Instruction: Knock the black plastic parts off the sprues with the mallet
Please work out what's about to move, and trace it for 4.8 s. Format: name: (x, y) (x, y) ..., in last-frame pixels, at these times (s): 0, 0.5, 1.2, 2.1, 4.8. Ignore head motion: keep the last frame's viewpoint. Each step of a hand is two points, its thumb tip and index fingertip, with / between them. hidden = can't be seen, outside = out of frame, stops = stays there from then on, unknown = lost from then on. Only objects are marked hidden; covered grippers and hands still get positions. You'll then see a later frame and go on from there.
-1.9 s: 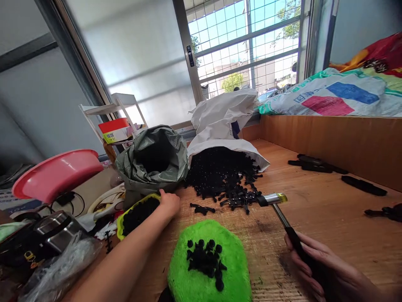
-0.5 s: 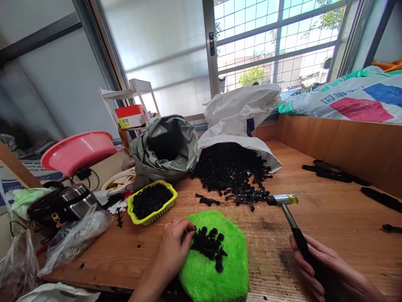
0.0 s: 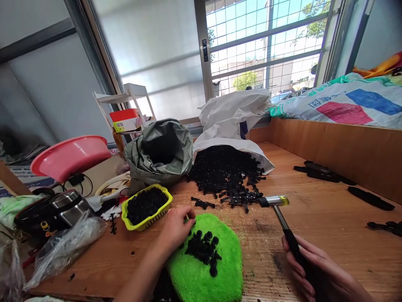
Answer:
black plastic sprue with round parts: (203, 203) (203, 203) (203, 203) (203, 203) (168, 245)
left hand: (192, 222)/(193, 223) (186, 251)/(189, 248) (181, 239)/(184, 241) (201, 223)/(204, 228) (170, 242)/(169, 235)

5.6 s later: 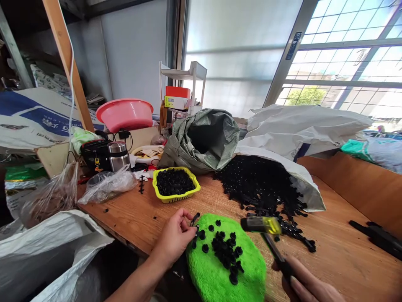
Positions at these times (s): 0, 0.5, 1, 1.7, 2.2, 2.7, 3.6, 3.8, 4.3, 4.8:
mallet with yellow and black head: hidden (231, 235) (233, 234) (230, 235) (224, 228) (218, 236) (251, 234) (250, 235) (244, 227) (228, 229)
black plastic sprue with round parts: (196, 228) (197, 228) (197, 227) (197, 227) (197, 226) (194, 228) (210, 216) stops
left hand: (197, 229)/(193, 221) (198, 226)/(195, 219) (199, 225)/(195, 219) (198, 227)/(195, 220) (197, 227)/(195, 219) (200, 224)/(192, 217) (213, 211)/(202, 204) stops

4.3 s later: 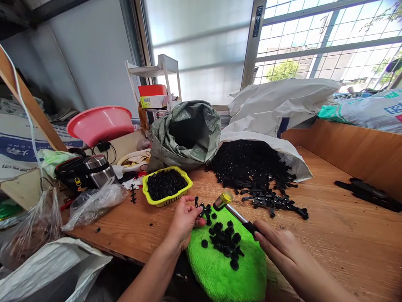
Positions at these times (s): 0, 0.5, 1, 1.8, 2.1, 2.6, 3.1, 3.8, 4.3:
mallet with yellow and black head: (236, 214) (222, 219) (223, 219) (254, 210) (250, 213) (241, 204) (228, 214) (244, 209) (262, 216)
black plastic sprue with round parts: (203, 210) (201, 210) (201, 211) (202, 218) (202, 217) (203, 218) (204, 219) (193, 211) (193, 214)
left hand: (205, 205)/(193, 200) (205, 207)/(193, 202) (205, 207)/(193, 202) (208, 212)/(210, 214) (207, 210)/(209, 213) (206, 210)/(208, 211) (203, 211)/(210, 210) (194, 206)/(199, 208) (198, 218)/(197, 209)
right hand: (254, 232)/(254, 246) (247, 233)/(249, 243) (245, 233)/(244, 240) (274, 231)/(264, 230) (270, 232)/(265, 245) (256, 223)/(253, 233) (249, 226)/(249, 234) (258, 226)/(250, 237) (291, 254)/(273, 237)

